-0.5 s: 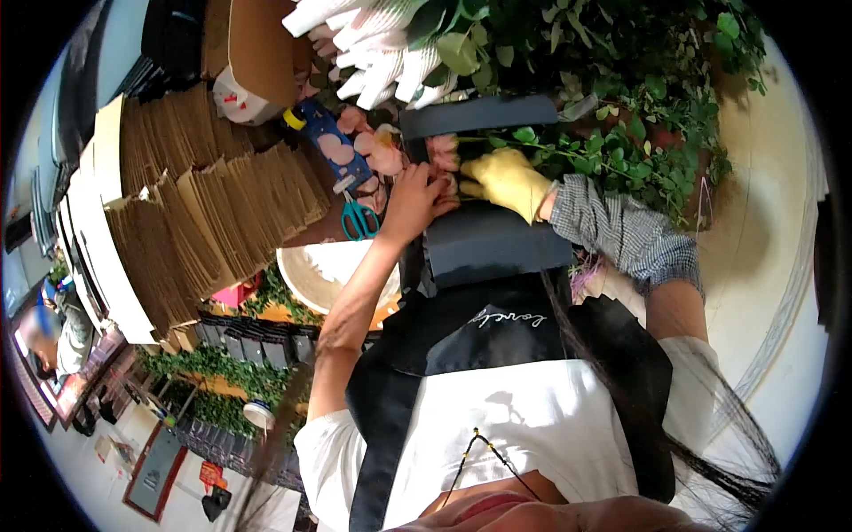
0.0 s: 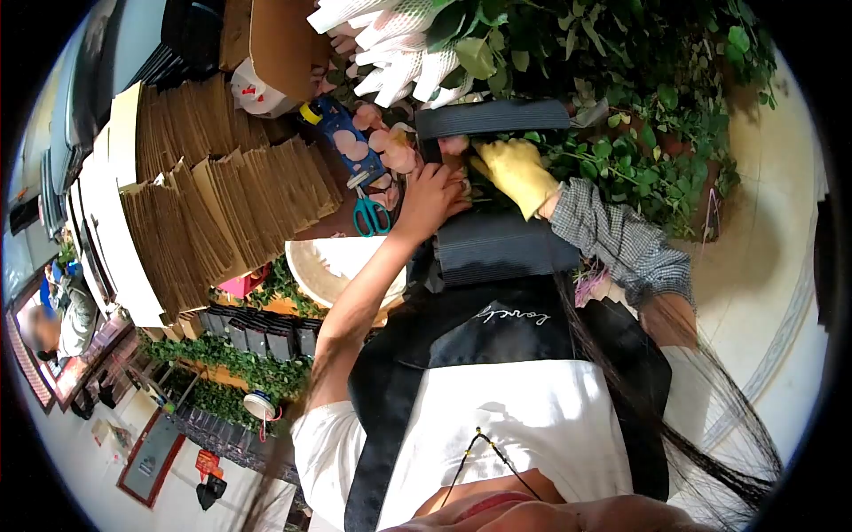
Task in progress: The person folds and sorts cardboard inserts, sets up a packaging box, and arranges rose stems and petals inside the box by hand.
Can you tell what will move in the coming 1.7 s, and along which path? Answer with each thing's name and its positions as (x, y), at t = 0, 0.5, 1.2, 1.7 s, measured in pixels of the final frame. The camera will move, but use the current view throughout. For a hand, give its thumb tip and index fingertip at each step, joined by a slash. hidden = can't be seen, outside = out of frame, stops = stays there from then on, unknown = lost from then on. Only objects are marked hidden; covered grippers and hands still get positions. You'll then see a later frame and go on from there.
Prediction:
left hand: (463, 204)/(458, 189) (461, 158)/(437, 141) (455, 165)/(440, 151) (468, 171)/(475, 175)
right hand: (485, 165)/(486, 158) (476, 170)/(477, 152) (476, 157)/(455, 131) (479, 186)/(457, 150)

